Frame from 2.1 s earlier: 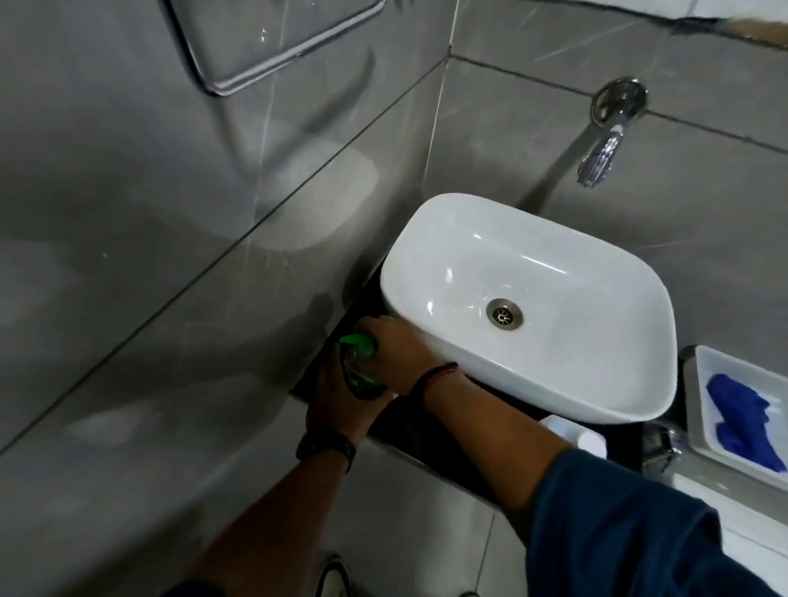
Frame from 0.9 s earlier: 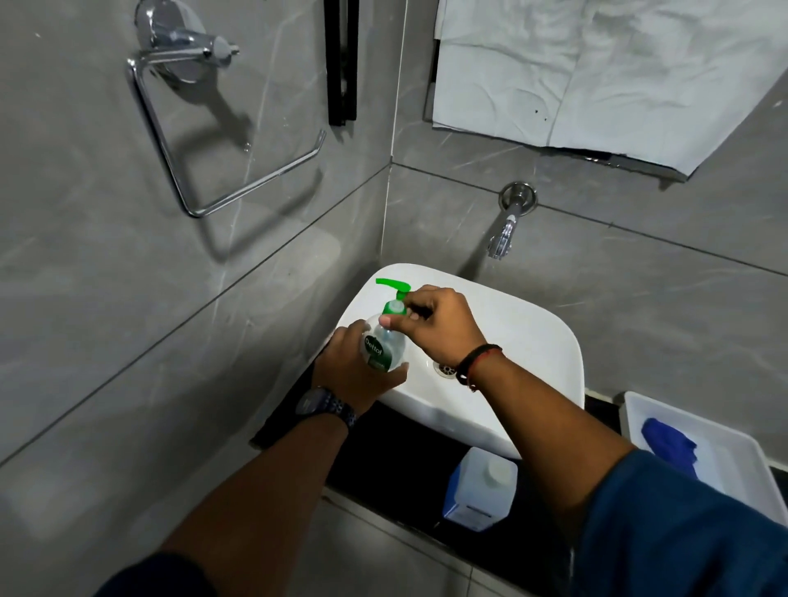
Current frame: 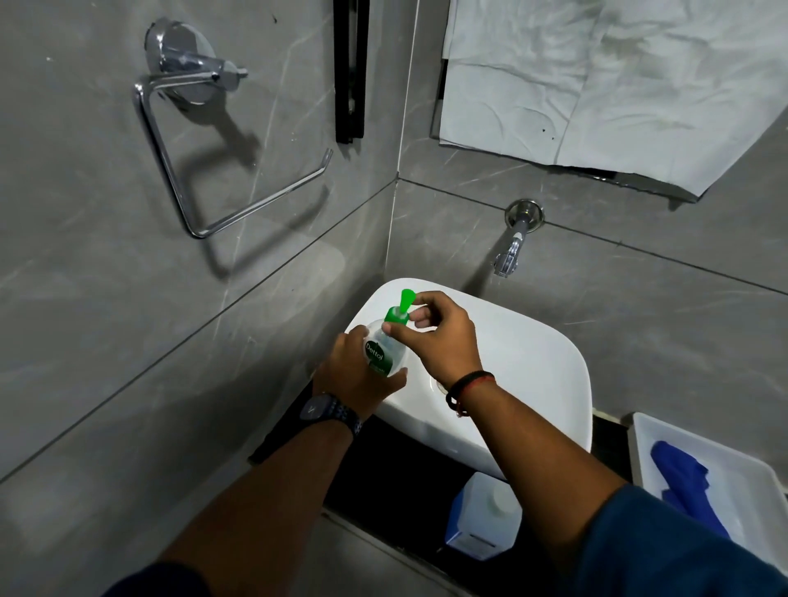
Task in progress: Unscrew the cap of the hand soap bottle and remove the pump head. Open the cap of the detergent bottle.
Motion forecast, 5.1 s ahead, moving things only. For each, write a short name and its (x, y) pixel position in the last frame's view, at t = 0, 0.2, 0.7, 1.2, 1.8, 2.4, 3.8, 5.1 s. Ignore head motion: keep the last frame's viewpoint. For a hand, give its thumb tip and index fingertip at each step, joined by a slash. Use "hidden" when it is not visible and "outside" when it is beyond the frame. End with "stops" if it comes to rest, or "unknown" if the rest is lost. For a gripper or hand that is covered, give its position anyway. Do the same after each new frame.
clear Dettol hand soap bottle: (383, 351) (382, 350) (382, 347) (385, 347) (383, 344) (383, 346) (312, 427) (314, 436)
green pump head: (400, 310) (401, 310) (400, 302) (401, 303) (400, 300) (411, 281) (354, 450) (368, 449)
left hand: (406, 371)/(371, 334) (406, 367)/(374, 332) (407, 365)/(370, 332) (412, 364)/(368, 325) (411, 356)/(372, 320) (407, 362)/(368, 326) (335, 449)/(302, 409) (509, 517)/(497, 478)
right hand: (386, 328)/(406, 297) (383, 325)/(406, 296) (380, 317)/(419, 289) (382, 316)/(402, 305) (384, 313)/(402, 295) (400, 290)/(416, 279) (365, 462)/(368, 450) (475, 539)/(495, 482)

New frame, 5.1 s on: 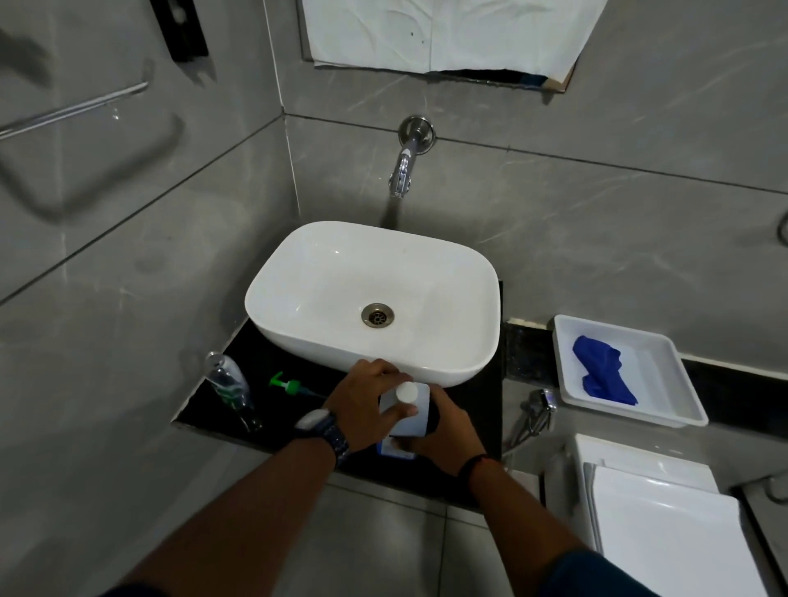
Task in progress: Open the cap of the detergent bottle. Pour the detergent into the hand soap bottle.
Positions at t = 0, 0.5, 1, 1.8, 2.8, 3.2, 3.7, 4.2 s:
clear Dettol hand soap bottle: (230, 388) (230, 388) (230, 388) (230, 388) (230, 388) (230, 388) (227, 375) (277, 278)
blue detergent bottle: (404, 418) (397, 413) (414, 416) (420, 417) (417, 415) (414, 416) (397, 404) (418, 332)
white bottle cap: (406, 393) (400, 389) (415, 389) (421, 381) (338, 433) (332, 436) stops
left hand: (416, 410)/(406, 381) (413, 410)/(387, 371) (428, 400)/(418, 372) (439, 390)/(413, 378) (342, 434)/(342, 420) (302, 413)/(263, 400) (259, 384)/(217, 361) (321, 301)/(267, 264)
right hand: (394, 439)/(411, 388) (385, 434)/(406, 392) (398, 440)/(418, 392) (409, 443)/(426, 394) (412, 436)/(431, 392) (408, 439)/(427, 393) (390, 430)/(410, 385) (405, 346)/(433, 302)

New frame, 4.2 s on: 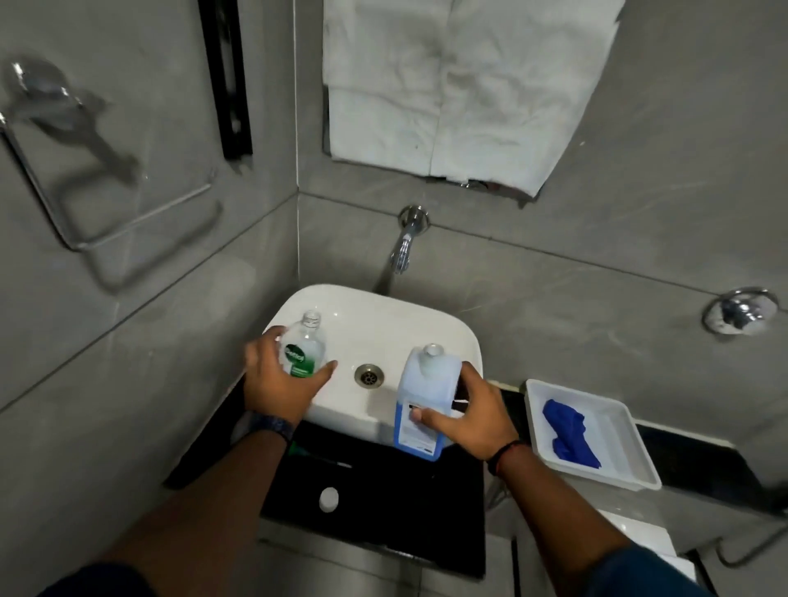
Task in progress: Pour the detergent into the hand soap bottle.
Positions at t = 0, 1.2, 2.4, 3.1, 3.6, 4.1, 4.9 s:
clear Dettol hand soap bottle: (300, 348) (455, 280) (447, 272) (443, 267) stops
blue detergent bottle: (426, 404) (556, 274) (554, 240) (549, 232) (544, 228) stops
left hand: (335, 369)/(290, 334) (487, 314)/(436, 250) (481, 302)/(432, 237) (477, 298)/(427, 234) stops
right hand: (413, 415)/(435, 375) (526, 289)/(543, 221) (535, 269)/(537, 195) (532, 262)/(531, 185) (528, 261)/(527, 184) stops

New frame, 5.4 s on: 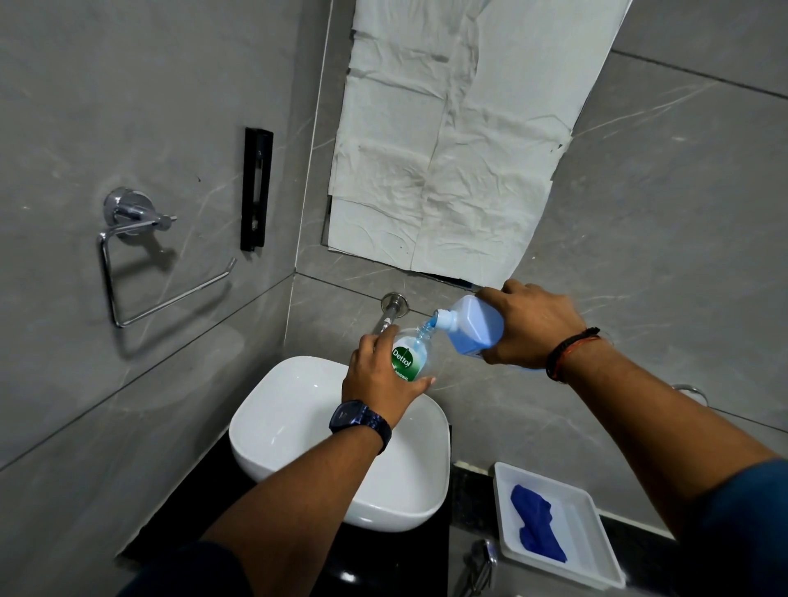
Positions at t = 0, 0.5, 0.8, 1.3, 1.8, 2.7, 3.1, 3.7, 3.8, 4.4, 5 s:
clear Dettol hand soap bottle: (408, 357) (405, 357) (400, 357) (392, 352) (387, 348) (388, 345) stops
blue detergent bottle: (489, 330) (486, 329) (482, 327) (473, 322) (467, 318) (466, 312) (468, 311) stops
left hand: (436, 383)/(397, 329) (434, 382)/(394, 329) (432, 381)/(390, 326) (424, 376)/(381, 325) (420, 372)/(375, 322) (423, 368)/(378, 319) (426, 366)/(380, 319) stops
right hand: (479, 354)/(476, 295) (476, 354)/(473, 293) (473, 351)/(469, 294) (464, 347)/(459, 291) (458, 343)/(454, 286) (459, 337)/(455, 283) (461, 336)/(456, 282) stops

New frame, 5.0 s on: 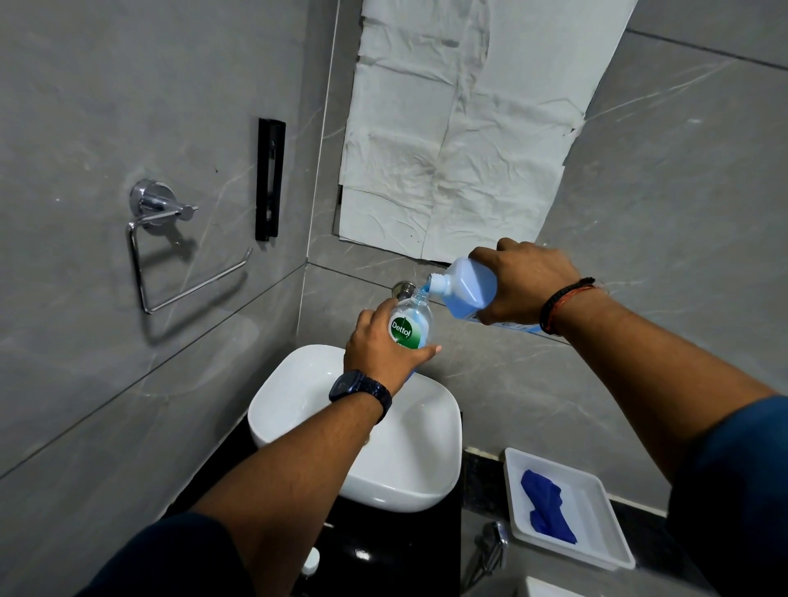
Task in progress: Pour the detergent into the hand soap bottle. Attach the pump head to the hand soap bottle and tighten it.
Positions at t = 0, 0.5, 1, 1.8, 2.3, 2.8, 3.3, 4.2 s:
clear Dettol hand soap bottle: (408, 326) (410, 325) (410, 326) (406, 321) (381, 324) (285, 445) (239, 501) (227, 508)
blue detergent bottle: (484, 292) (485, 291) (485, 292) (477, 306) (460, 342) (401, 466) (391, 530) (393, 529)
left hand: (441, 347)/(398, 301) (443, 346)/(400, 299) (443, 346)/(401, 297) (439, 341)/(397, 294) (408, 342)/(365, 302) (315, 457)/(279, 427) (269, 513)/(236, 480) (257, 520)/(226, 485)
right hand: (478, 318)/(472, 263) (479, 316)/(474, 263) (480, 316)/(474, 264) (462, 321)/(474, 274) (443, 341)/(472, 318) (394, 479)/(413, 441) (388, 554)/(402, 499) (310, 498)/(329, 468)

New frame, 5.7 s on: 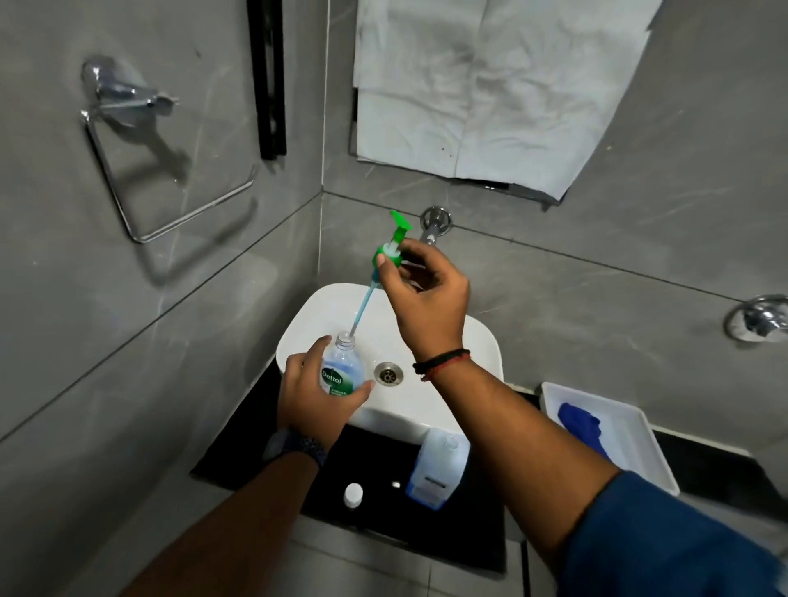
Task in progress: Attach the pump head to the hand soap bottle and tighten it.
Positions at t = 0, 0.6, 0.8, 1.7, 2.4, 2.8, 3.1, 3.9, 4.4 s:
clear Dettol hand soap bottle: (340, 370) (391, 339) (399, 329) (396, 317) (391, 315) (390, 316) stops
green pump head: (388, 252) (410, 272) (414, 277) (413, 262) (404, 263) (405, 264) (403, 266) stops
left hand: (375, 389)/(331, 340) (424, 359)/(381, 299) (429, 347)/(388, 288) (429, 337)/(385, 279) (421, 334)/(382, 276) (421, 335)/(380, 277) (415, 337)/(377, 279) (421, 335)/(381, 275) (417, 339)/(379, 283)
right hand: (382, 261)/(394, 244) (399, 285)/(407, 265) (403, 289)/(410, 273) (391, 278)/(432, 231) (391, 280)/(432, 231) (388, 280)/(424, 233) (384, 284)/(421, 235) (384, 283)/(395, 267) (380, 289)/(395, 273)

